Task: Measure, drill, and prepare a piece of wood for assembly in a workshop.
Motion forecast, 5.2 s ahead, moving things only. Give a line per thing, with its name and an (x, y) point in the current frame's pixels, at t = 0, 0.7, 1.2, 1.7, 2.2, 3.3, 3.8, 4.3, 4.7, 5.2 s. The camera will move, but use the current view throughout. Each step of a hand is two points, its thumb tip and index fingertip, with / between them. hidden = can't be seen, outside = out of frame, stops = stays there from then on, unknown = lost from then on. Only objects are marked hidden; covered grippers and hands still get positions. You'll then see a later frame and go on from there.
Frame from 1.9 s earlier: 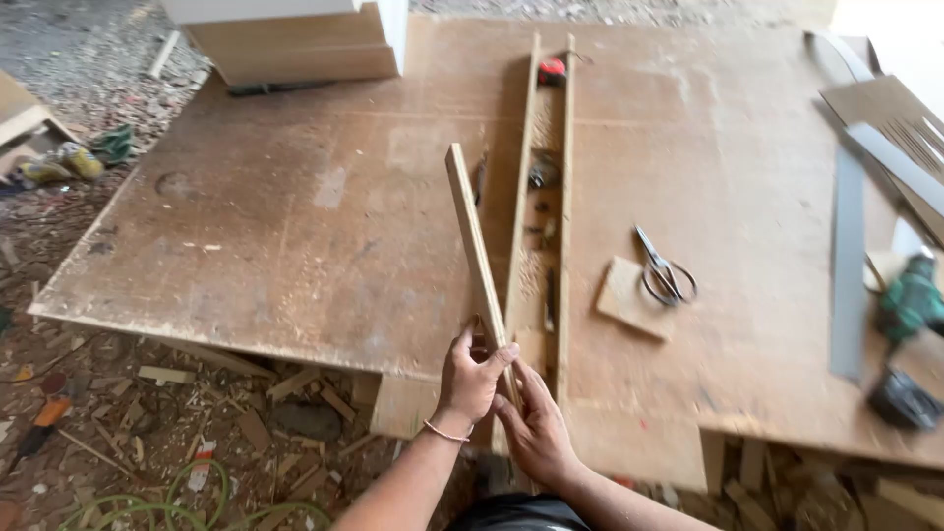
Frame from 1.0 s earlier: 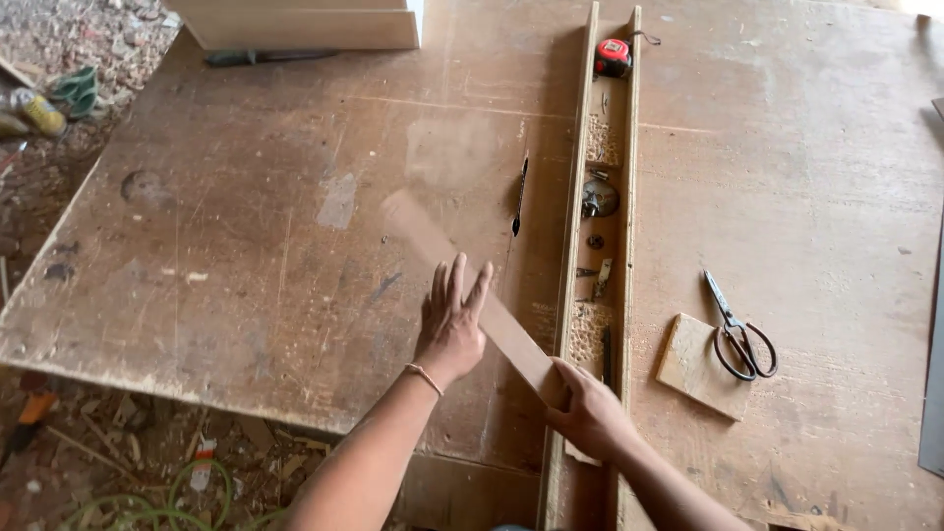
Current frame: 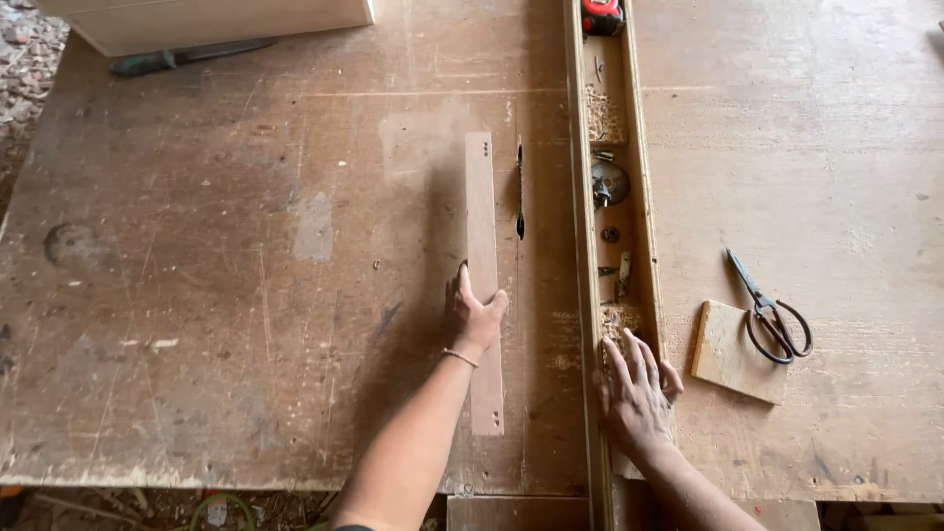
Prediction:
long wooden strip with end holes: (484, 280) (511, 264) (494, 235) (499, 223) (514, 210) (539, 197) (504, 195) stops
teal cordless drill: outside outside outside outside outside outside outside outside (821, 256) (710, 290)
left hand: (503, 290)/(460, 261) (525, 296)/(517, 284) (511, 273)/(476, 249) (505, 381)/(491, 304) (526, 340)/(509, 273) (540, 344)/(530, 282) (645, 330)/(624, 275) (615, 334)/(628, 287) (656, 324)/(637, 291) (630, 314)/(620, 329)
right hand: (600, 376)/(611, 337) (602, 383)/(615, 345) (605, 387)/(617, 350) (607, 393)/(617, 355) (611, 399)/(621, 363) (714, 357)/(757, 333) (914, 347)/outside outside (748, 332)/(756, 306) (672, 357)/(665, 284)

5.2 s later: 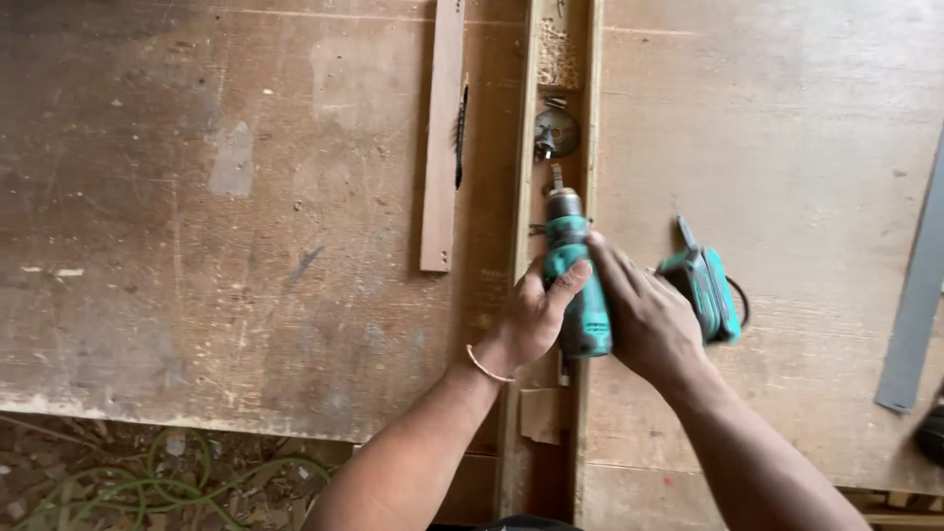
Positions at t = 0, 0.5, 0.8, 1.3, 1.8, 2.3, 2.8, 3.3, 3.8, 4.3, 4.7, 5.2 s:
long wooden strip with end holes: (443, 121) (466, 145) (468, 143) (464, 156) (471, 164) (475, 163) (477, 162) (477, 162) (474, 161) (479, 165) (476, 165) (478, 158)
teal cordless drill: (597, 288) (661, 247) (670, 239) stops
small dark screw: hidden (570, 275) (570, 275) (570, 275) (570, 275) (570, 275) (572, 286) (574, 299) (540, 287) (514, 283) (493, 280) (466, 276)
left hand: (567, 266)/(562, 277) (478, 283)/(456, 223) (473, 277)/(450, 220) (476, 268)/(448, 216) (476, 273)/(451, 218) (485, 282)/(450, 224) (570, 263)/(564, 265) (568, 290)/(568, 302) (477, 294)/(468, 266) (452, 286)/(473, 263) (472, 301)/(468, 263) (482, 305)/(467, 264)
right hand: (607, 312)/(607, 237) (648, 275)/(688, 215) (614, 294)/(639, 222) (599, 281)/(647, 229) (602, 281)/(642, 232) (603, 283)/(645, 233) (621, 296)/(655, 261) (577, 296)/(575, 279) (536, 293)/(545, 273) (480, 291)/(479, 283) (470, 298)/(483, 295) (583, 223)/(585, 209)

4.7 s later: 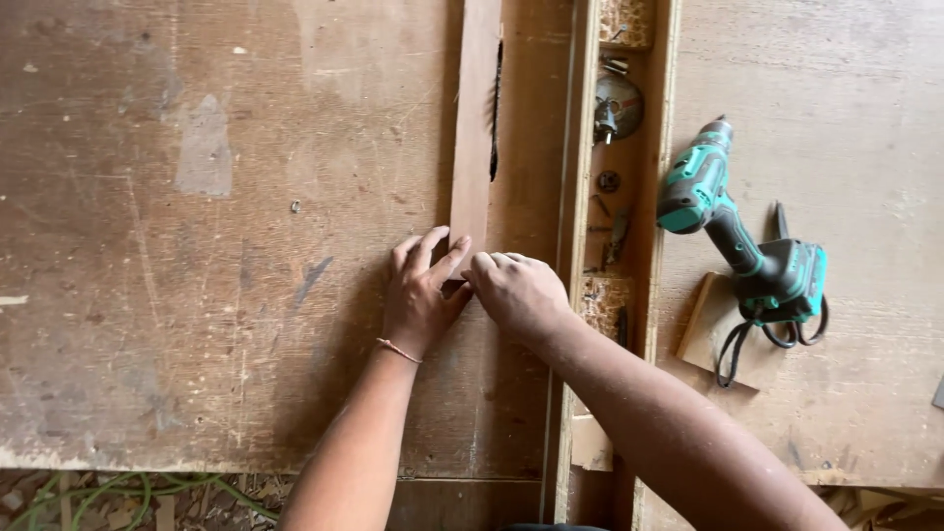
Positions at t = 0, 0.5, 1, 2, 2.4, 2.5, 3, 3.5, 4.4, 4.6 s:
long wooden strip with end holes: (475, 115) (475, 103) (478, 89) (474, 115) (473, 119) (474, 120) (472, 126) (471, 116) (474, 140) (469, 142)
teal cordless drill: (726, 229) (726, 229) (726, 229) (726, 229) (726, 229) (726, 229) hidden hidden (727, 241) (751, 246)
small dark screw: (507, 275) (475, 274) stops
small dark screw: (600, 205) hidden hidden (596, 129) (574, 60) outside outside hidden hidden hidden
left hand: (473, 283)/(466, 239) (484, 285)/(465, 239) (469, 143)/(443, 126) (495, 30)/outside (485, 22)/outside (483, 23)/outside (484, 11)/outside (479, 12)/outside (454, 271)/(446, 220) (463, 347)/(479, 278)
right hand: (471, 281)/(485, 275) (607, 189)/(609, 169) (613, 188)/(610, 166) (575, 126)/(579, 118) (586, 51)/(590, 58) outside outside outside (704, 286)/(739, 193) (733, 269)/(773, 190)

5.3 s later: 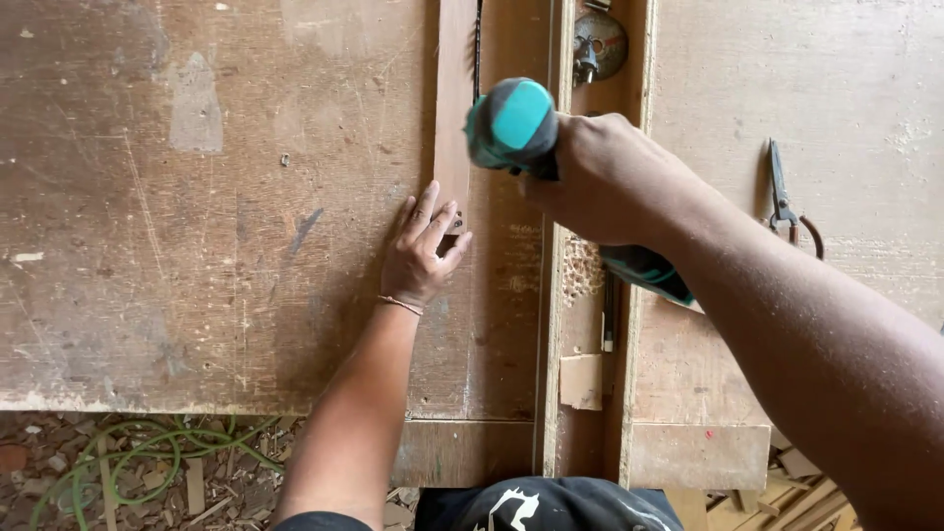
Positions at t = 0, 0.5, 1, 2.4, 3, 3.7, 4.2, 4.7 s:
teal cordless drill: (546, 155) (602, 166) (611, 149) (599, 143) (594, 141) (585, 145) (578, 156) (599, 151)
right hand: (537, 181)/(553, 169) (575, 204)/(593, 196) stops

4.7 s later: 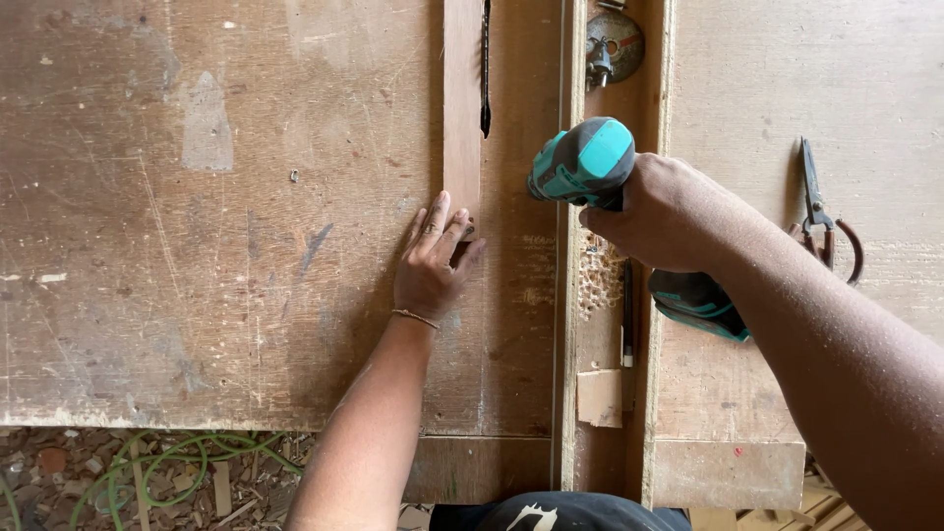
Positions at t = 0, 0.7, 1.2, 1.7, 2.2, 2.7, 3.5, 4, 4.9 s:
teal cordless drill: (605, 183) (582, 221) (546, 241) (541, 244) (514, 232) (507, 221) (498, 226) (495, 227) (568, 230)
right hand: (590, 217)/(611, 210) (552, 254)/(574, 237) (525, 278)/(547, 258) (521, 281)/(541, 261) (511, 261)/(530, 250) (508, 256)/(522, 242) (509, 253)/(515, 245) (509, 256)/(504, 238) (563, 255)/(567, 242)

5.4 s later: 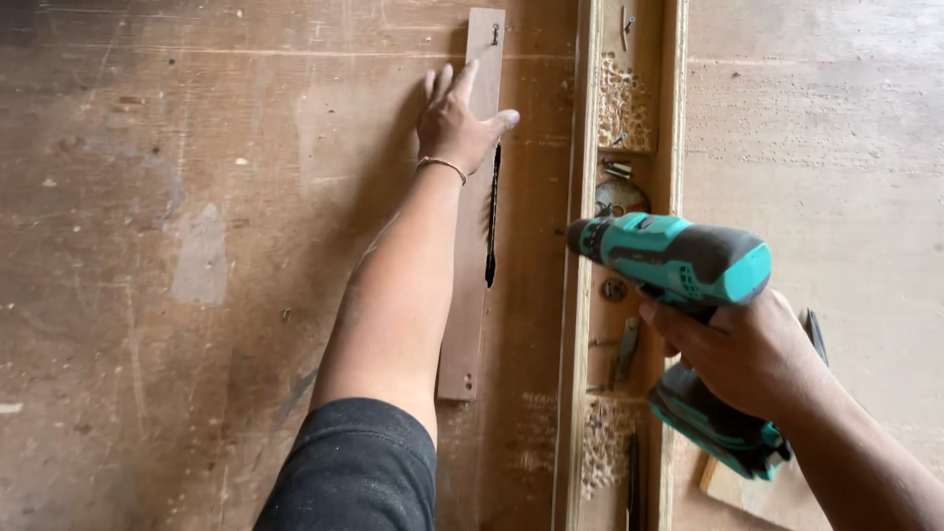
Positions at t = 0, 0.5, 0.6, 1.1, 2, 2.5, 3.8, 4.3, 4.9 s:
long wooden strip with end holes: (472, 207) (475, 208) (475, 208) (476, 206) (478, 197) (477, 189) (477, 181) (479, 190) (467, 270)
teal cordless drill: (693, 295) (675, 288) (675, 288) (678, 292) (638, 84) (620, 55) hidden hidden (705, 152)
left hand: (509, 117)/(469, 61) (507, 109)/(479, 56) (504, 112)/(480, 54) (490, 105)/(483, 55) (495, 96)/(488, 44) (493, 92)/(489, 39) (489, 87)/(488, 36) (494, 96)/(489, 42) (500, 60)/(494, 60)
right hand: (646, 309)/(664, 306) (640, 311)/(657, 312) (642, 311)/(663, 323) (645, 314)/(669, 326) (598, 60)/(622, 58) outside/(558, 6) unknown

